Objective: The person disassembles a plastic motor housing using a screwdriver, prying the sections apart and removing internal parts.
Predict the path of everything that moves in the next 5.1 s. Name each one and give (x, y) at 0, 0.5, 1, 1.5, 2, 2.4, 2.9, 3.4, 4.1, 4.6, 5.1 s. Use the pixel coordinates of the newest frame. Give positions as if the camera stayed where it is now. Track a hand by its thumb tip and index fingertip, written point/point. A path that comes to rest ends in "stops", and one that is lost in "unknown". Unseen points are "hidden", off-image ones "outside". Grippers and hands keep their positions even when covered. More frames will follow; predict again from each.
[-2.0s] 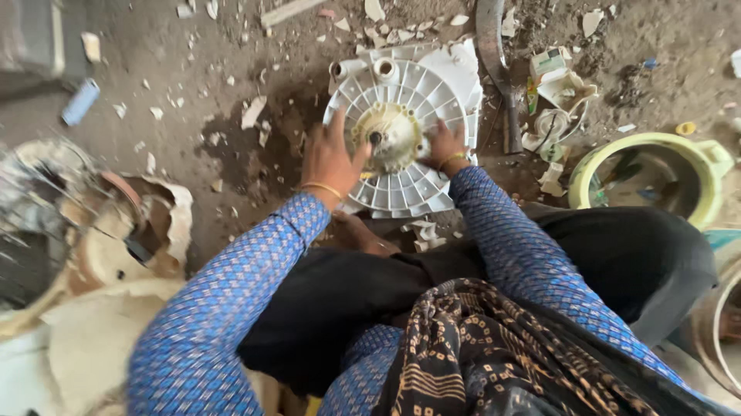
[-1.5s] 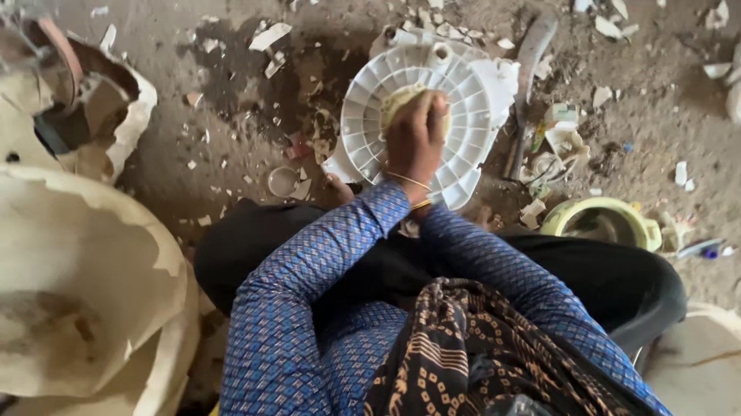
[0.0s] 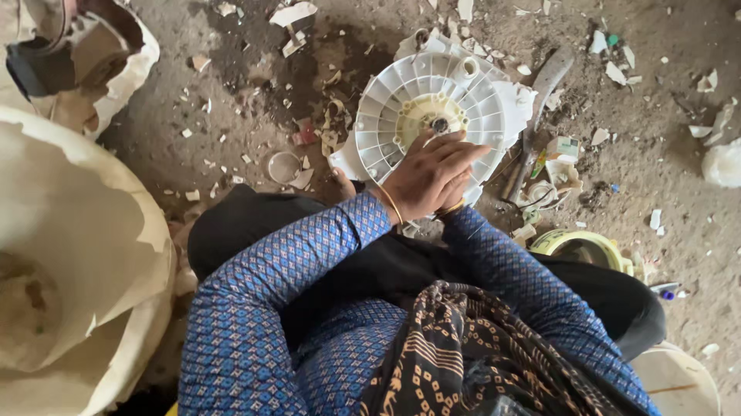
green-handled screwdriver: hidden hidden hidden hidden hidden (442, 142) (445, 162) (452, 154) (450, 150) (450, 152) (455, 154)
left hand: (467, 173)/(484, 142) (457, 156)/(470, 120) (459, 165)/(476, 139) (461, 172)/(471, 148) (454, 166)/(466, 133) (442, 150)/(458, 129) (452, 173)/(470, 149) (457, 161)/(473, 139) (455, 161)/(463, 139) (451, 160)/(464, 137) (457, 164)/(475, 145)
right hand: (423, 166)/(430, 145) (431, 160)/(438, 137) (432, 158)/(424, 138) (440, 147)/(429, 136) (416, 159)/(427, 136) (412, 158)/(419, 132) (427, 174)/(423, 149) (425, 155)/(422, 136) (420, 154)/(425, 137) (420, 158)/(421, 140) (428, 145)/(425, 137)

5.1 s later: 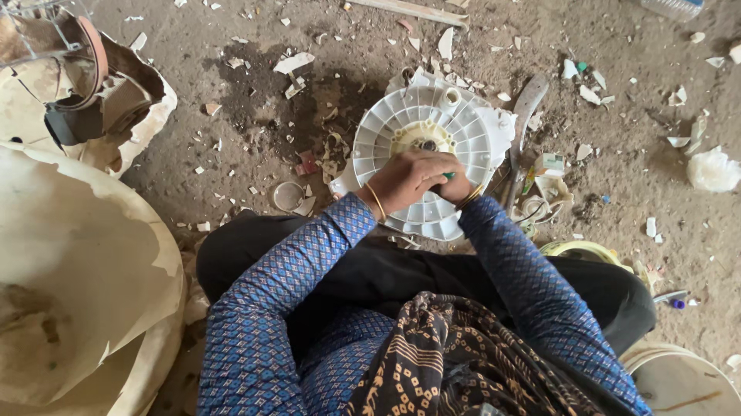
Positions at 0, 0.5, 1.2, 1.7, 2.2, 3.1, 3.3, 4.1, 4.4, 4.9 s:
white ribbed plastic motor housing: (425, 156) (425, 156) (425, 156) (425, 156) (425, 156) (411, 171) stops
green-handled screwdriver: (447, 177) (444, 160) (440, 171) (438, 167) (435, 172) (468, 143) (476, 135) (459, 139) stops
left hand: (447, 184)/(462, 166) (449, 170)/(456, 147) (442, 174)/(456, 158) (437, 170)/(456, 150) (443, 181)/(456, 158) (387, 201)/(388, 200) (383, 200)/(383, 201) (387, 206)/(385, 200) (386, 205)/(377, 203) (386, 204)/(376, 203)
right hand: (423, 171)/(419, 163) (434, 169)/(443, 152) (429, 180)/(436, 161) (428, 178)/(432, 160) (425, 187)/(424, 164) (463, 156)/(462, 137) (473, 151)/(478, 131) (462, 156)/(465, 137) stops

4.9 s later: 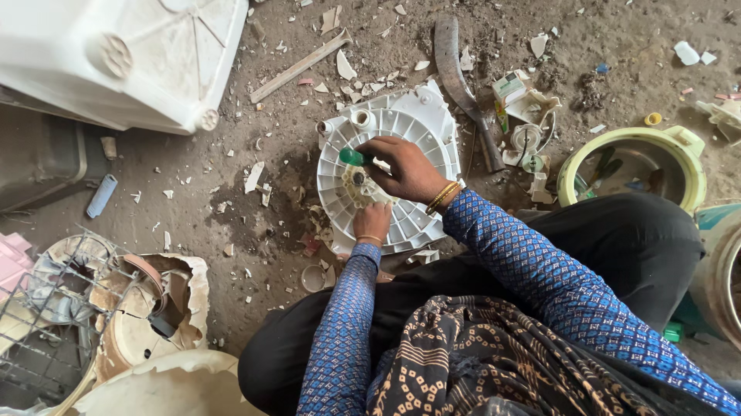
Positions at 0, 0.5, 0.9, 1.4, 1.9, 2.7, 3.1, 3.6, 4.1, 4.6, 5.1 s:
green-handled screwdriver: (353, 158) (354, 159) (353, 157) hidden hidden (434, 178) (435, 177) (430, 186) (427, 194) stops
thin yellow-handled tool: hidden hidden hidden hidden hidden (361, 240) (353, 233) (370, 225) (345, 231) stops
left hand: (389, 206)/(381, 211) (389, 209)/(381, 207) (376, 203)/(367, 209) (548, 163)/(550, 126) (373, 200)/(371, 200) (348, 259)/(350, 247) (343, 242)/(344, 232) (360, 232)/(356, 235) (331, 243)/(336, 231) (335, 245)/(338, 238) (336, 241)/(330, 246)
right hand: (367, 171)/(358, 153) (368, 169)/(360, 152) (373, 170)/(363, 154) (420, 139)/(422, 127) (379, 205)/(380, 197) (431, 180)/(440, 176) (439, 183)/(441, 179) (437, 193)/(437, 190) (430, 202)/(436, 196) (430, 200)/(435, 196) (424, 205)/(432, 197)

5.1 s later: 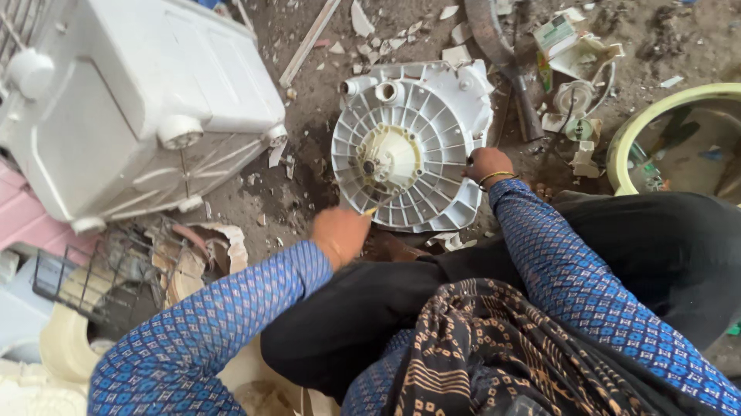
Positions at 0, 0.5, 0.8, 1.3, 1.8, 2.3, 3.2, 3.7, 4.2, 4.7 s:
green-handled screwdriver: (469, 162) (471, 157) (472, 162) (475, 157) (473, 156) (477, 154) (420, 177) (372, 196) (348, 195) (360, 205)
thin yellow-handled tool: (370, 211) (369, 202) (371, 212) (365, 207) (361, 210) (371, 190) hidden hidden hidden hidden
left hand: (361, 224)/(356, 227) (350, 224)/(354, 209) (358, 225)/(356, 223) (347, 220)/(353, 206) (351, 215)/(354, 215) (357, 186)/(352, 189) (335, 213)/(344, 201) (342, 218)/(345, 200) (352, 204)/(333, 193) (344, 228)/(333, 214)
right hand: (461, 176)/(472, 166) (464, 172)/(473, 161) (466, 174)/(473, 162) (467, 171)/(476, 159) (467, 166)/(474, 152) (469, 165)/(477, 138) (360, 225)/(351, 193) (380, 205)/(364, 183) (358, 211)/(358, 172) (370, 214)/(360, 202)

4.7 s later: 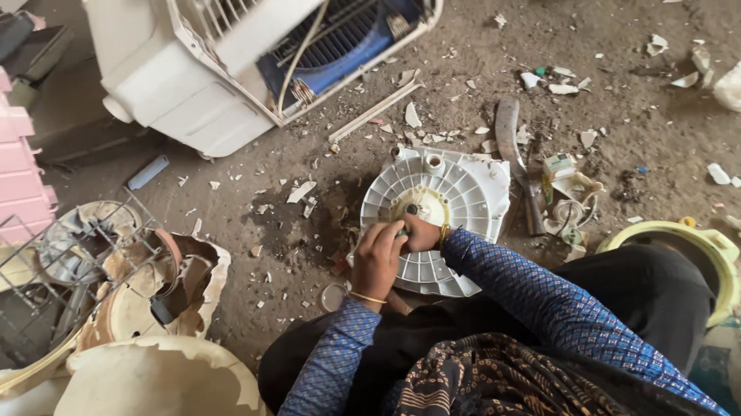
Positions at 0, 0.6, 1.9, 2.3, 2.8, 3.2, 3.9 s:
green-handled screwdriver: (403, 231) (409, 237) (399, 232) (387, 238) (387, 231) (404, 235) (388, 236)
left hand: (403, 235)/(398, 221) (402, 242)/(410, 223) (400, 234)/(396, 212) (404, 230)/(387, 227) (399, 227)/(383, 224) (407, 239)/(402, 225) (406, 230)/(386, 227)
right hand: (395, 251)/(387, 239) (398, 248)/(393, 235) (398, 247)/(388, 234) (387, 256)/(391, 225) stops

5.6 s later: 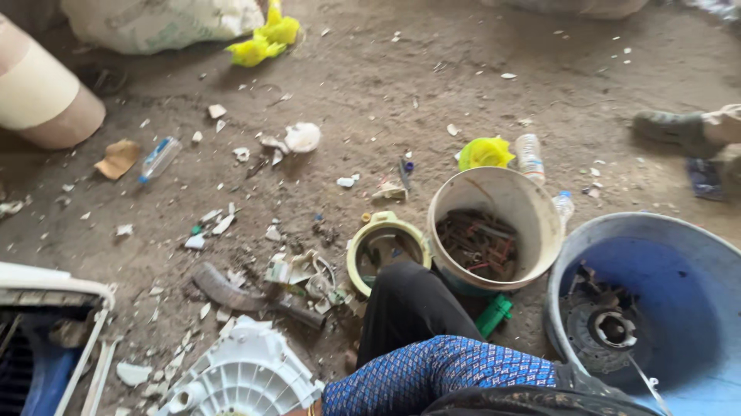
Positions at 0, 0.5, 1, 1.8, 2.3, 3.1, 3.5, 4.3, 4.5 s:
white ribbed plastic motor housing: (241, 391) (241, 391) (241, 391) outside outside outside stops
green-handled screwdriver: hidden hidden hidden (247, 415) outside outside outside (261, 389) hidden

